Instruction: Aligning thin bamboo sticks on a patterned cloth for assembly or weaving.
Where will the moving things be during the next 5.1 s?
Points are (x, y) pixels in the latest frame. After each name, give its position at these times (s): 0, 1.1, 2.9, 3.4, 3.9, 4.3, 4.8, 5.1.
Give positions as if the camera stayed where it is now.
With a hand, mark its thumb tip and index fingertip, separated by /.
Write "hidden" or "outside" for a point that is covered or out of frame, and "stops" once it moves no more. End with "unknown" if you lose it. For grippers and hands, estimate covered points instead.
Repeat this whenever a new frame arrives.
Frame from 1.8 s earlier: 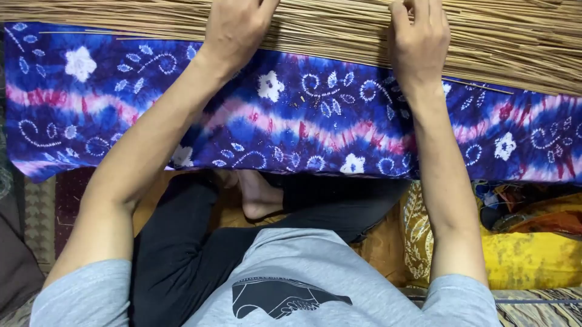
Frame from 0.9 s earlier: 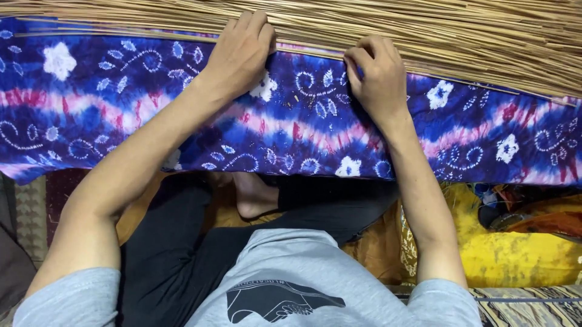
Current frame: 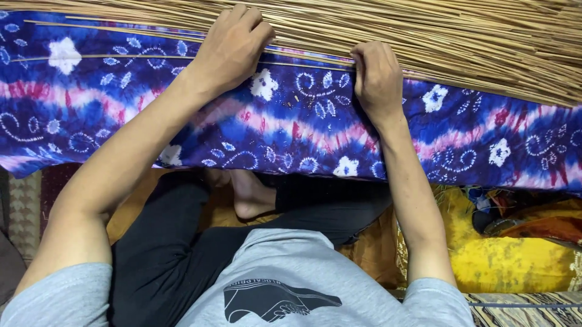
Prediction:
thin bamboo stick: (273, 64) (256, 66) hidden hidden (312, 35) (324, 31) (291, 78) (229, 74)
left hand: (267, 32)/(261, 35) (281, 63)/(274, 58) outside (265, 21)/(267, 29) (261, 21)/(269, 18) (270, 27)/(277, 25) (293, 76)/(300, 73) (262, 79)/(257, 79)
right hand: (357, 51)/(356, 53) (329, 65)/(330, 64) (449, 9)/outside (346, 58)/(349, 51) (396, 27)/(397, 27) (413, 27)/(413, 25) (318, 78)/(310, 73) (333, 81)/(332, 73)

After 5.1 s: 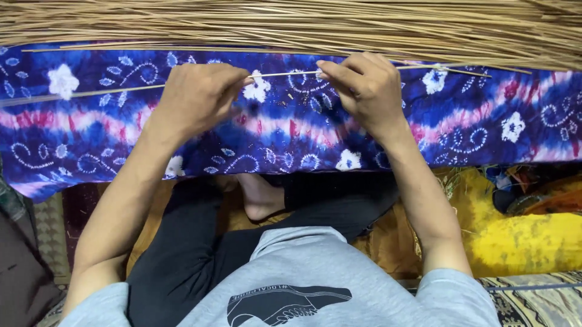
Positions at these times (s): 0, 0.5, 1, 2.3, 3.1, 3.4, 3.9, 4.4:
thin bamboo stick: (214, 80) (229, 80) (208, 75) (153, 83) (127, 89) (127, 91) (128, 87) (131, 87)
left hand: (248, 81)/(244, 81) (239, 82)/(239, 77) (255, 72)/(262, 68) (293, 93)/(287, 92) (298, 71)/(283, 75) (297, 71)/(273, 81) (301, 82)/(292, 94) (294, 81)/(300, 83)
right hand: (321, 73)/(319, 66) (338, 78)/(338, 70) (349, 78)/(350, 70) (327, 92)/(321, 85) (339, 68)/(349, 47) (370, 47)/(369, 46) (327, 83)/(330, 81) (337, 79)/(342, 85)

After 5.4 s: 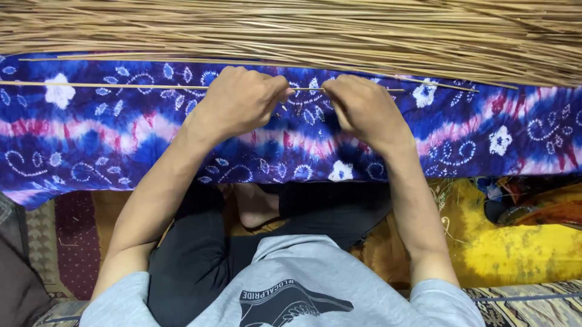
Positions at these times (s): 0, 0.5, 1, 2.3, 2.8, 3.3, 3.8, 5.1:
thin bamboo stick: (150, 86) (173, 93) (181, 83) (217, 114) (245, 110) (265, 111) (227, 98) (310, 99)
left hand: (285, 90)/(276, 97) (296, 96)/(298, 96) (285, 89)/(286, 90) (274, 112)/(284, 104) (270, 114)/(286, 104) (281, 115)/(292, 110) (273, 99)/(277, 97) (267, 98)/(272, 103)
right hand: (331, 96)/(324, 93) (322, 99)/(314, 96) (334, 95)/(327, 94) (305, 108)/(298, 105) (300, 110)/(293, 109) (305, 118)/(300, 118) (312, 104)/(305, 102) (306, 101)/(300, 103)

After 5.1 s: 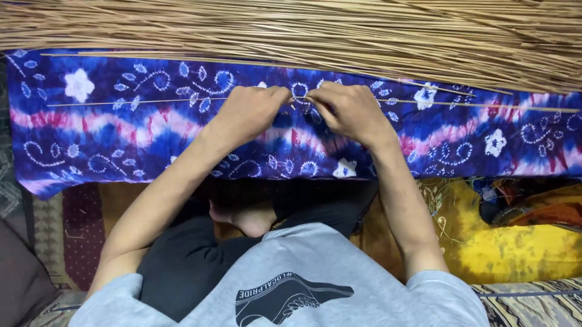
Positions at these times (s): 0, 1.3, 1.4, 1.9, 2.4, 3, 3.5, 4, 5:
thin bamboo stick: (318, 99) (383, 107) (369, 102) (385, 105) (411, 104) (418, 106) (418, 105) (411, 107) (381, 109)
left hand: (277, 98)/(282, 102) (268, 101)/(275, 104) (264, 97)/(269, 99) (273, 102)/(277, 105) (268, 100)/(272, 102) (264, 103)/(266, 104) (249, 100)/(249, 99) (242, 104)/(247, 104) (242, 93)/(239, 92)
right hand: (314, 101)/(309, 103) (307, 103)/(303, 105) (314, 99)/(309, 102) (297, 105)/(291, 107) (299, 102)/(294, 102) (293, 103)/(288, 105) (290, 101)/(287, 102) (277, 107)/(273, 107) (309, 98)/(299, 95)

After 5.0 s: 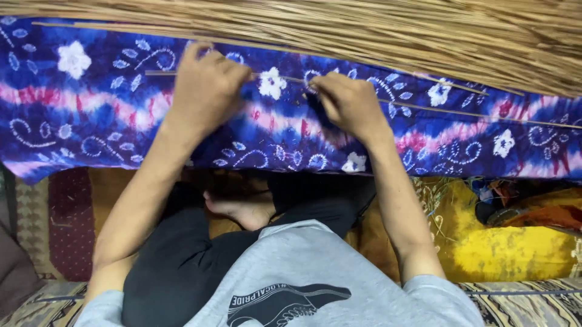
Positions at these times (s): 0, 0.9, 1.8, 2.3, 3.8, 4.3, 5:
thin bamboo stick: (396, 104) (292, 97) (248, 98) (254, 105) (227, 125) (214, 137) (220, 127)
left hand: (251, 79)/(248, 77) (290, 103)/(298, 95) (283, 99)/(282, 98) (311, 106)/(312, 102) (315, 117)/(317, 117) (330, 130)/(337, 117) (331, 111)/(334, 108)
right hand: (321, 88)/(311, 85) (322, 102)/(317, 101) (336, 103)/(336, 103) (342, 106)/(343, 107) (348, 114)/(348, 114) (364, 111)/(366, 111) (413, 95)/(409, 88)

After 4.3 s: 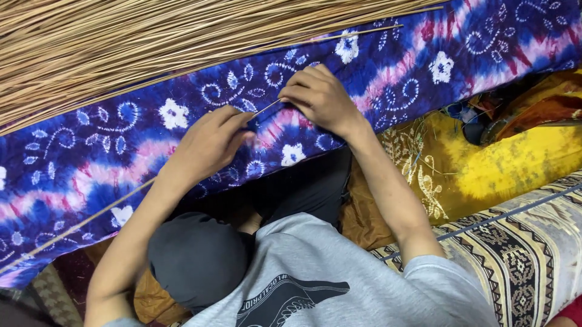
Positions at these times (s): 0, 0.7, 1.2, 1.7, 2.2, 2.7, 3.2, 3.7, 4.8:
thin bamboo stick: (127, 195) (133, 184) (145, 176) stops
thin bamboo stick: hidden hidden (219, 67) (219, 67) (219, 67) (221, 65) (218, 65) (218, 65) (200, 183)
left hand: (250, 134)/(252, 118) (244, 114)/(247, 109) (276, 34)/(281, 32) (275, 38)/(277, 39) (246, 33)/(267, 23) (281, 35)/(281, 33) (287, 38)/(284, 30) (285, 33)/(284, 30) (234, 23)/(219, 29)
right hand: (278, 99)/(281, 97) (324, 59)/(314, 55) (332, 30)/(323, 22) (332, 33)/(325, 31) (329, 30)/(330, 28) (327, 32)/(329, 29) (328, 25)/(329, 25) (325, 28)/(328, 28) (332, 7)/outside

